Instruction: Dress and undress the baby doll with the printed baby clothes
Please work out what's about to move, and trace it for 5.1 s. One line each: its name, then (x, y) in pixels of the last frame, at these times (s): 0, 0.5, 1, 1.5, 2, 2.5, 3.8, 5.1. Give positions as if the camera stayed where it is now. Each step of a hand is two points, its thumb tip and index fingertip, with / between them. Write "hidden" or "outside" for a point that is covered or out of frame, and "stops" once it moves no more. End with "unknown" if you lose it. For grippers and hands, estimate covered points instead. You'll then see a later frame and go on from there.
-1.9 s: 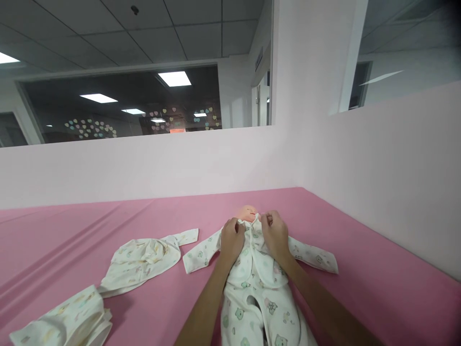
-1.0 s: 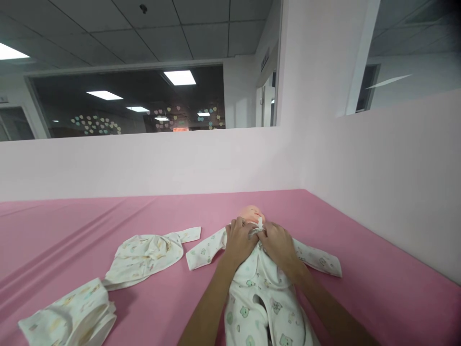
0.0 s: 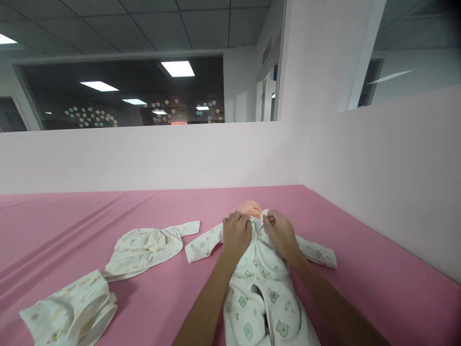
white baby shirt with green print: (258, 252) (250, 247) (256, 251) (258, 246) (282, 235) (291, 244) (223, 252) (298, 242)
left hand: (247, 222)/(251, 224) (243, 228)/(246, 230) (250, 241)/(256, 239) (251, 242)/(257, 245) (211, 223)/(215, 228) (203, 227)/(202, 224) (199, 241)/(200, 239) (189, 231)/(192, 231)
right hand: (266, 217)/(266, 222) (260, 240)/(258, 241) (262, 235)/(261, 240) (266, 246)/(270, 245) (295, 228)/(302, 232) unknown

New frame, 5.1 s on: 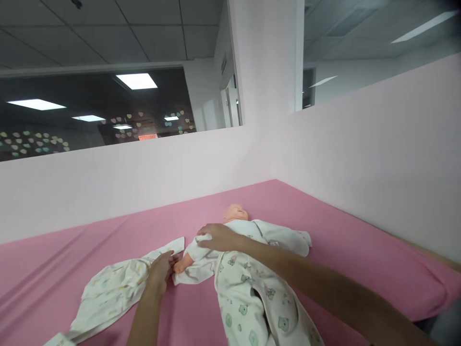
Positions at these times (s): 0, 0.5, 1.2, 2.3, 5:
white baby shirt with green print: (277, 236) (282, 238) (295, 235) (297, 241) hidden
baby doll: (238, 238) (251, 237) (248, 238) (238, 242) hidden
left hand: (173, 253)/(177, 252) (250, 217)/(253, 218) (260, 231)/(261, 226) (285, 231)/(276, 223) unknown
right hand: (200, 245)/(198, 238) (304, 232)/(315, 242) (324, 217)/(326, 216) (299, 235)/(304, 240) unknown

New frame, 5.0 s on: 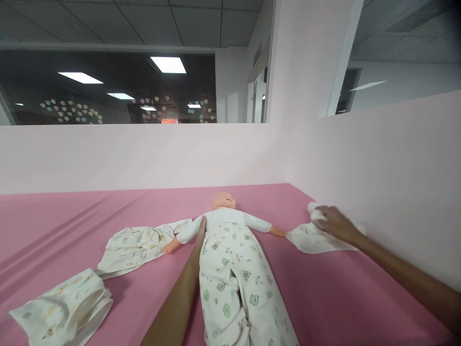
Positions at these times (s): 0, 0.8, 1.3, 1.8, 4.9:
white baby pants with green print: (236, 284) (236, 284) (239, 279) (240, 293) hidden

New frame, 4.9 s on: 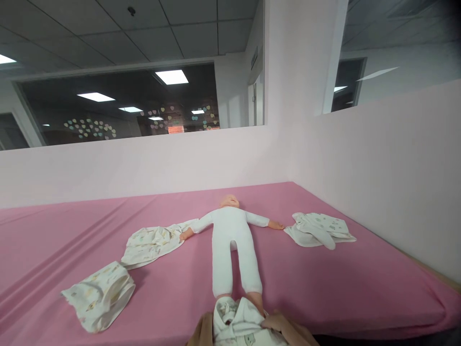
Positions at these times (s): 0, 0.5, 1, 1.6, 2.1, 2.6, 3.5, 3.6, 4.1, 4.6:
white baby pants with green print: hidden hidden (254, 344) (249, 220) (259, 186) (253, 185) (272, 223) (277, 214) (280, 214) (288, 224)

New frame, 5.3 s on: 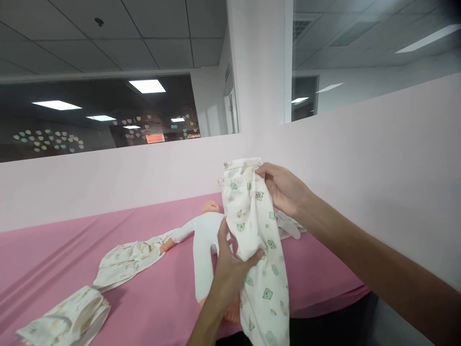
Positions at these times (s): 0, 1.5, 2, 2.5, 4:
white baby pants with green print: (254, 235) hidden (272, 212) stops
white baby shirt with yellow print: (127, 262) (127, 262) (127, 260) hidden (151, 232)

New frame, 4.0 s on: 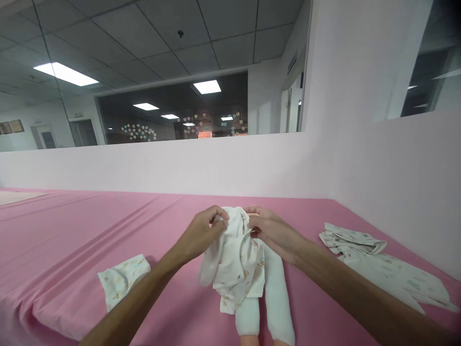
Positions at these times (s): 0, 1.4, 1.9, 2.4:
white baby shirt with yellow print: (236, 259) (229, 287) outside (199, 308)
left hand: (227, 222)/(228, 226) (204, 224)/(196, 230) (144, 283)/(130, 290) (133, 246)/(114, 260)
right hand: (245, 225)/(241, 215) (258, 224)/(251, 233) unknown

